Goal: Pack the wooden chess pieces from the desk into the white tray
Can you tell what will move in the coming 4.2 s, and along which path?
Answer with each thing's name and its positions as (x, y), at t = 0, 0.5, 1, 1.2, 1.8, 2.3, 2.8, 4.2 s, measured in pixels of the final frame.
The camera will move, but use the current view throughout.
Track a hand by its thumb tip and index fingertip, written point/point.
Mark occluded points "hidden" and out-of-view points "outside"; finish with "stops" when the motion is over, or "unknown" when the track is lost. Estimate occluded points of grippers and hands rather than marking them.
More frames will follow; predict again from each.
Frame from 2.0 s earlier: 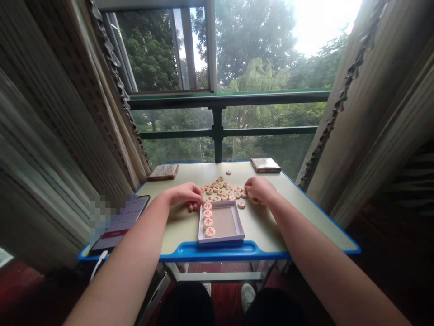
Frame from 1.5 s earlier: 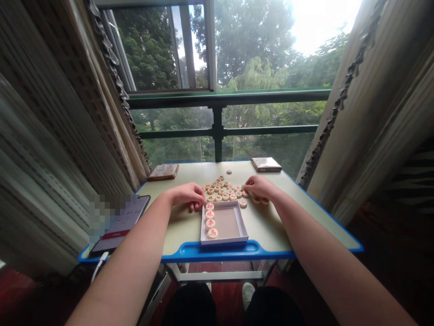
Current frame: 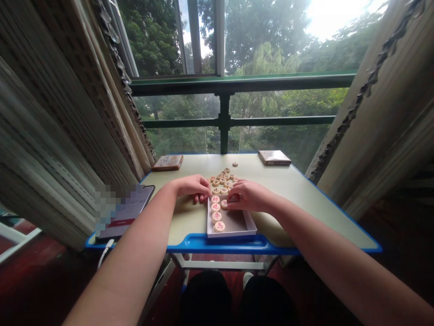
left hand: (214, 197)/(209, 198) (214, 198)/(210, 198) (214, 198)/(210, 198) (214, 198)/(210, 198) (213, 198)/(210, 198) (213, 188)/(211, 190) (210, 183)/(212, 180) (210, 184)/(216, 179)
right hand: (227, 207)/(229, 204) (226, 207)/(227, 205) (225, 207)/(228, 204) (225, 206)/(228, 204) (230, 194)/(234, 196) (255, 186)/(251, 186) (253, 189)/(250, 189) (243, 183)/(245, 182)

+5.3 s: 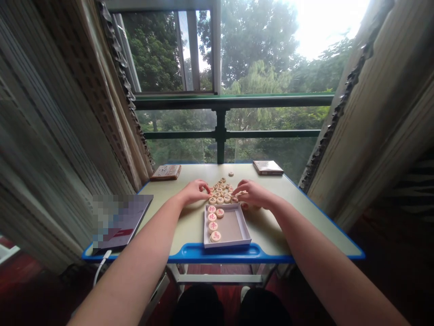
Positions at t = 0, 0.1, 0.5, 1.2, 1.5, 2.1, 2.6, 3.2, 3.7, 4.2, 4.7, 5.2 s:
round wooden chess piece with red character: hidden hidden hidden hidden (210, 189) (210, 189) (210, 189) (210, 189) (210, 189) (210, 189) (210, 189) (217, 183)
left hand: (210, 197)/(210, 194) (211, 196)/(210, 193) (210, 197)/(210, 193) (206, 191)/(210, 190) (206, 190)/(210, 187) (211, 191)/(209, 190) (208, 189)/(210, 188) (206, 187)/(210, 188) (209, 188)/(211, 188) (211, 188)/(211, 189) (211, 189)/(210, 188) (218, 182)/(215, 181)
right hand: (240, 197)/(232, 196) (238, 199)/(232, 198) (237, 200)/(233, 198) (239, 196)/(236, 195) (248, 190)/(245, 187) (245, 190)/(244, 188) (238, 190)/(233, 188) (235, 190)/(231, 190) (234, 191)/(231, 191) (234, 192)/(231, 193) (237, 191)/(232, 191) (231, 190)/(228, 183)

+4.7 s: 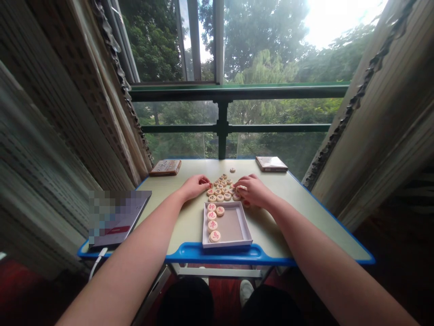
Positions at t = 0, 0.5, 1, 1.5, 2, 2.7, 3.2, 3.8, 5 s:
round wooden chess piece with red character: (210, 185) (217, 180) (225, 186) (221, 209) stops
left hand: (211, 185)/(210, 184) (218, 178)/(216, 177) (224, 186)/(223, 184) (214, 173)/(213, 176) (214, 177)/(213, 179) (216, 180)/(214, 182) (215, 180)/(212, 182) (214, 179)/(212, 181) (214, 191)/(214, 184)
right hand: (238, 188)/(233, 188) (232, 187)/(229, 180) (225, 190)/(224, 185) (224, 207)/(223, 203) (221, 212)/(222, 207) (220, 212)/(222, 208) (220, 212)/(222, 207) (230, 197)/(227, 194) (240, 195)/(235, 194)

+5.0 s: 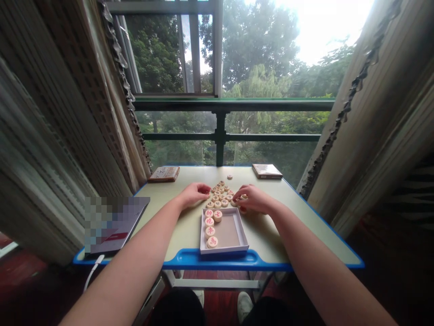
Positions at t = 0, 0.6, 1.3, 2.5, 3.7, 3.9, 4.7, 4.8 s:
round wooden chess piece with red character: hidden hidden hidden (234, 193) (223, 230) (222, 228) (219, 226) (218, 226)
left hand: (212, 198)/(211, 191) (213, 197)/(213, 190) (210, 200)/(214, 192) (217, 190)/(218, 187) (214, 183)/(213, 188) stops
right hand: (237, 202)/(232, 201) (239, 198)/(236, 197) (247, 192)/(243, 190) (232, 196)/(233, 194) (226, 235)/(226, 225) (225, 231)/(228, 227) (221, 229)/(228, 226) (221, 229)/(228, 226)

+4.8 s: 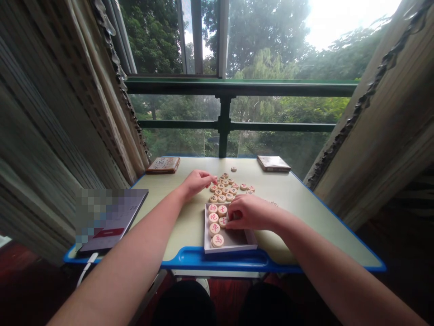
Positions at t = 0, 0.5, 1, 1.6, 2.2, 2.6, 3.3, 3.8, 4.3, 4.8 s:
round wooden chess piece with red character: hidden hidden (252, 188) (252, 188) (252, 188) (252, 187) (224, 219) stops
left hand: (219, 177)/(217, 184) (219, 177)/(217, 184) (215, 188)/(215, 189) stops
right hand: (227, 226)/(235, 222) (228, 215)/(237, 216) (255, 188)/(252, 188) (251, 186)/(251, 184) (252, 186)/(250, 185) (250, 186)/(251, 186) (227, 226)/(225, 218) (225, 225)/(223, 216) (236, 219)/(234, 221) (241, 195)/(239, 198)

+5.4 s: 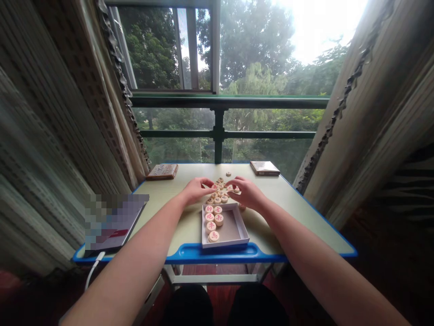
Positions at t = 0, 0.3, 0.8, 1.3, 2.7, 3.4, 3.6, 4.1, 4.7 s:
round wooden chess piece with red character: (214, 187) (218, 188) (223, 192) (225, 233) (220, 231) stops
right hand: (229, 192)/(226, 187) (223, 196)/(221, 190) (223, 196)/(224, 191) (232, 236)/(229, 229) (225, 231)/(225, 228) (237, 188)/(236, 189) (237, 187)/(235, 185) (233, 190)/(234, 189) (233, 189)/(234, 188)

